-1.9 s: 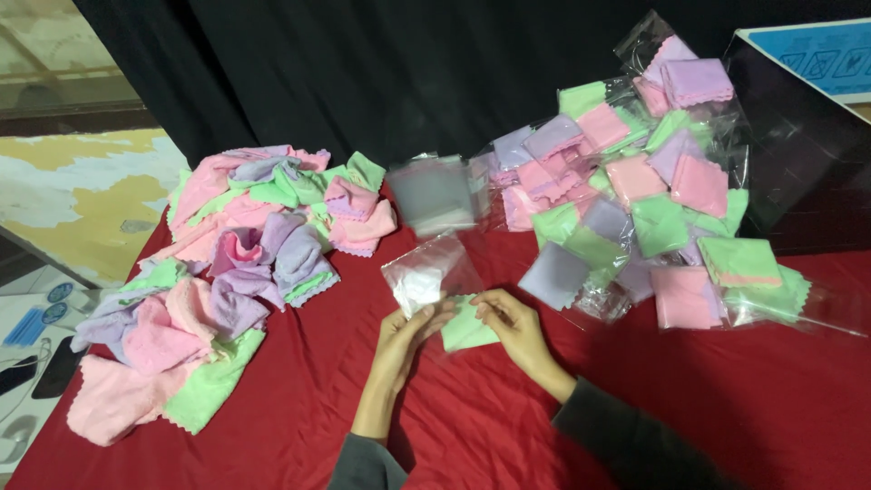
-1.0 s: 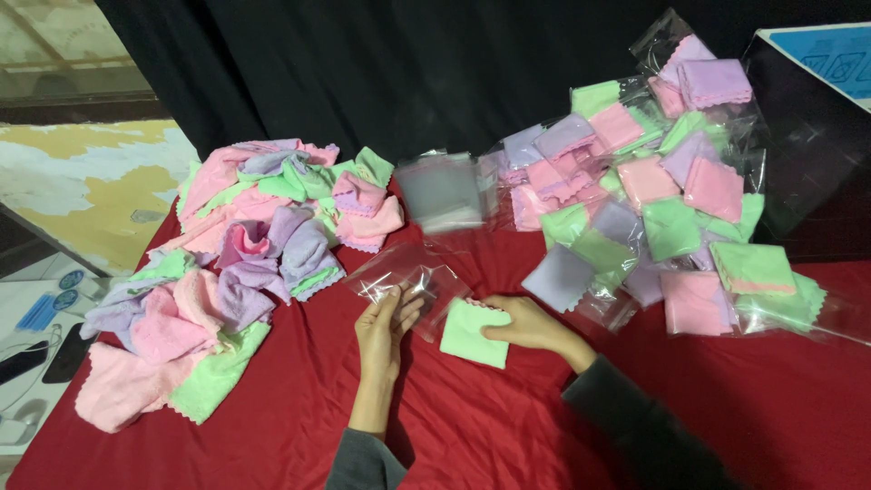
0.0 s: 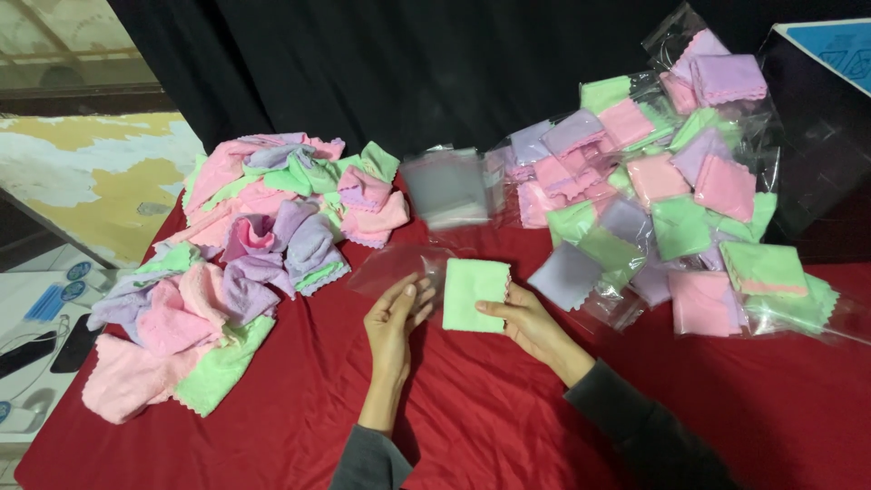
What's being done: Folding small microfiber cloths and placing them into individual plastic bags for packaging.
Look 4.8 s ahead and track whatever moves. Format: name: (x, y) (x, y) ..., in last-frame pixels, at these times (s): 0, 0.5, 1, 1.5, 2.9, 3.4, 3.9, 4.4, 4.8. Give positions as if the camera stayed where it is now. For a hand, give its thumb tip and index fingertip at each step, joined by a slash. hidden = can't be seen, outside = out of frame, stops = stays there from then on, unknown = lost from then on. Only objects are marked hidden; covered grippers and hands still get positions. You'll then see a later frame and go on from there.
folded green and pink cloth: (476, 295) (479, 303) (481, 296) (482, 294) (459, 303) (456, 309) (438, 307) (446, 296) (435, 307)
clear plastic bag: (401, 274) (407, 285) (413, 283) (421, 288) (417, 296) (425, 298) (421, 289) (436, 277) (421, 292)
left hand: (413, 286)/(415, 274) (428, 291)/(429, 269) (448, 306)/(435, 271) (455, 307)/(438, 273) (460, 315)/(440, 266) (462, 331)/(446, 282) (385, 293)/(432, 266) (409, 292)/(463, 280) (384, 288)/(436, 268)
right hand: (475, 305)/(477, 283) (477, 308)/(474, 292) (480, 300)/(484, 281) (470, 302)/(478, 282) (479, 323)/(458, 315) (475, 329)/(455, 324) (444, 353)/(434, 320) (437, 362)/(437, 304) (438, 363)/(431, 316)

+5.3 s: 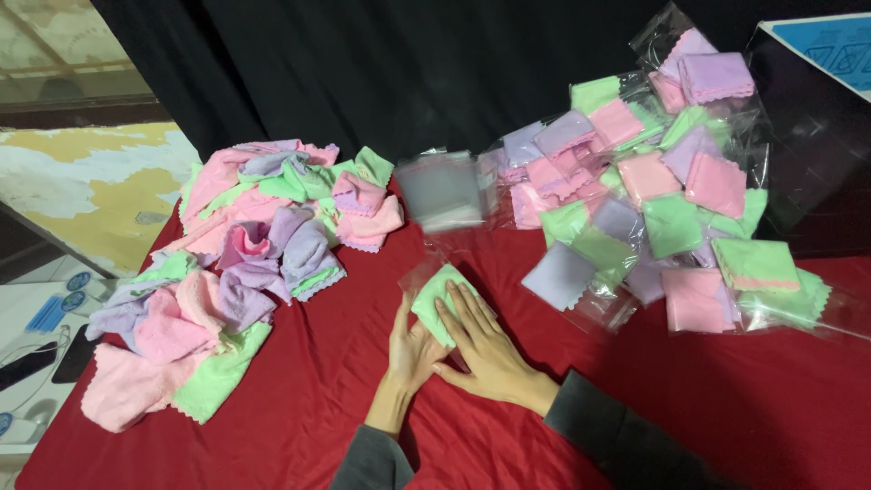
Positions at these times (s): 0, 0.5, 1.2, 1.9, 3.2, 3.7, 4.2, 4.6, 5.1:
folded green and pink cloth: (444, 302) (432, 311) (436, 294) (439, 293) (692, 230) (698, 244) stops
clear plastic bag: (438, 293) (428, 304) (443, 301) (456, 289) (698, 230) (698, 244) stops
left hand: (407, 294)/(459, 285) (388, 293)/(419, 268) (410, 304)/(431, 281) (426, 299)/(424, 291) (444, 312)/(444, 303) (389, 297)/(394, 289) (261, 276)/(251, 267) (261, 211)/(255, 195) (310, 200)/(278, 178)
right hand: (432, 363)/(436, 299) (424, 389)/(419, 322) (438, 346)/(427, 295) (498, 288)/(481, 276) (721, 221)/(759, 217) (566, 234)/(566, 214) (437, 369)/(419, 342) stops

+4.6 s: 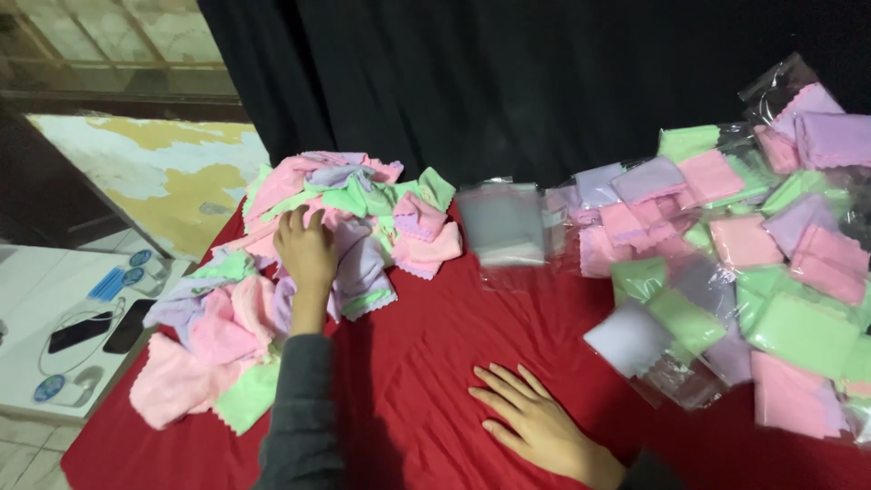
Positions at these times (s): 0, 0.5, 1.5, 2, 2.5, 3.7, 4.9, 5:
green and lavender cloth: (336, 177) (338, 180) (539, 412) (570, 416) (653, 433) (618, 421) (520, 398) (520, 387)
pink cloth: (282, 185) (282, 185) (438, 353) (463, 365) (483, 384) (300, 297) stops
left hand: (325, 228)/(321, 211) (370, 218)/(342, 192) (528, 400)/(526, 368) (500, 407)/(477, 416) (449, 371)/(449, 370) (561, 426)/(559, 421) (441, 337)/(450, 326) (442, 328)/(452, 318)
right hand: (486, 424)/(469, 390) (485, 426)/(469, 390) (550, 393)/(539, 380) (637, 372)/(626, 354) (670, 378)/(653, 358) (647, 357)/(638, 346) (598, 359)/(611, 363) (601, 353)/(603, 342)

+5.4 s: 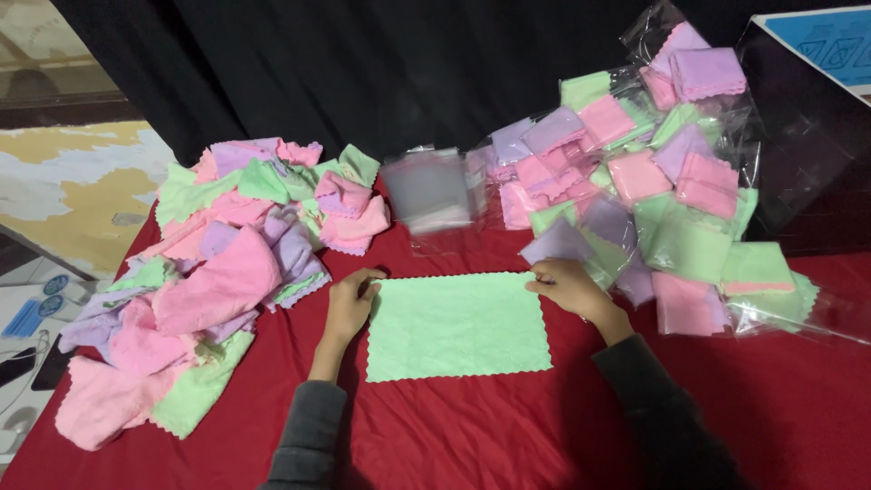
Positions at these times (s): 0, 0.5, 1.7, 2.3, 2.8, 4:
green and lavender cloth: (457, 325) (455, 324) (484, 321) (492, 319) (489, 322) (467, 321)
left hand: (379, 284)/(386, 273) (365, 285)/(366, 278) (434, 263)/(433, 252) (464, 281)/(464, 264) (456, 358)/(447, 319) (485, 355)/(495, 349)
right hand: (530, 285)/(532, 278) (482, 293)/(482, 274) (479, 369)/(467, 351) (496, 368)/(484, 345) (484, 360)/(476, 343) (511, 263)/(502, 258)

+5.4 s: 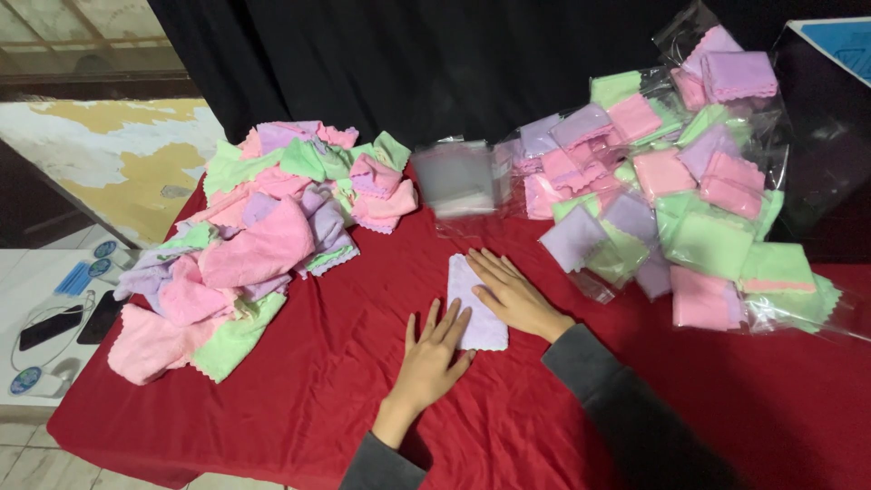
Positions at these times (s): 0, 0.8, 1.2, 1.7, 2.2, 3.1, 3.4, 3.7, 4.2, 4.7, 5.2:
green and lavender cloth: (476, 302) (476, 302) (478, 296) (477, 281) (481, 274) stops
clear plastic bag: hidden hidden hidden hidden hidden hidden hidden (461, 186) (462, 183) (543, 187) (509, 326)
left hand: (474, 352)/(469, 309) (466, 361)/(470, 319) (472, 340)/(474, 300) (481, 322)/(469, 287) (473, 277)/(469, 276) (461, 262)/(443, 253) (470, 273)/(470, 249) (468, 276)/(467, 254) (438, 257)/(438, 243) (441, 256)/(441, 238) (453, 281)/(503, 290)
right hand: (474, 290)/(466, 257) (525, 340)/(504, 318) (495, 329)/(493, 317) (494, 299)/(495, 293) (496, 280)/(497, 276) (501, 268)/(507, 243) (484, 283)/(478, 257) (491, 246)/(484, 229) (464, 206)/(459, 198) (536, 202)/(529, 199) (537, 255)/(528, 257)

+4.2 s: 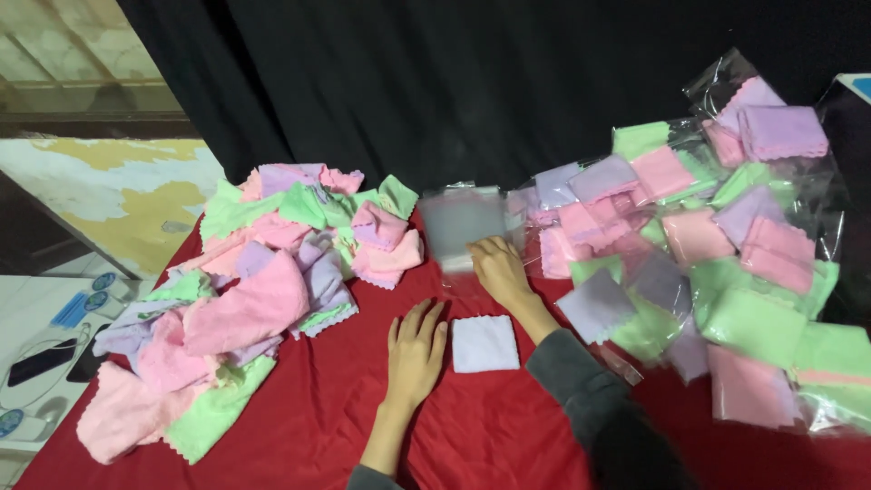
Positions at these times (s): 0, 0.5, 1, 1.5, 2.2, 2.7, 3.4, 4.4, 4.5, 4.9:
green and lavender cloth: (485, 343) (485, 343) (485, 343) (485, 343) (485, 343) (485, 343) (489, 344) (515, 326) (512, 327) (499, 331)
clear plastic bag: (472, 234) (568, 276) (524, 440) (467, 330) (452, 316) (440, 320) (412, 317) (439, 322) (438, 319) (451, 308)
left hand: (443, 323)/(444, 304) (447, 323)/(447, 301) (459, 370)/(516, 373) (458, 328)/(471, 313) (436, 317)/(448, 306) (436, 322)/(442, 301) (399, 310)/(396, 290) (444, 320)/(442, 295) (446, 322)/(445, 295) (453, 329)/(435, 291)
right hand: (474, 258)/(469, 248) (558, 285)/(549, 282) (558, 346)/(548, 346) (542, 305)/(545, 287) (489, 360)/(473, 338) (508, 356)/(482, 341) (493, 354)/(508, 320) (497, 327)/(512, 314) (494, 328)/(506, 315) (510, 319)/(515, 304)

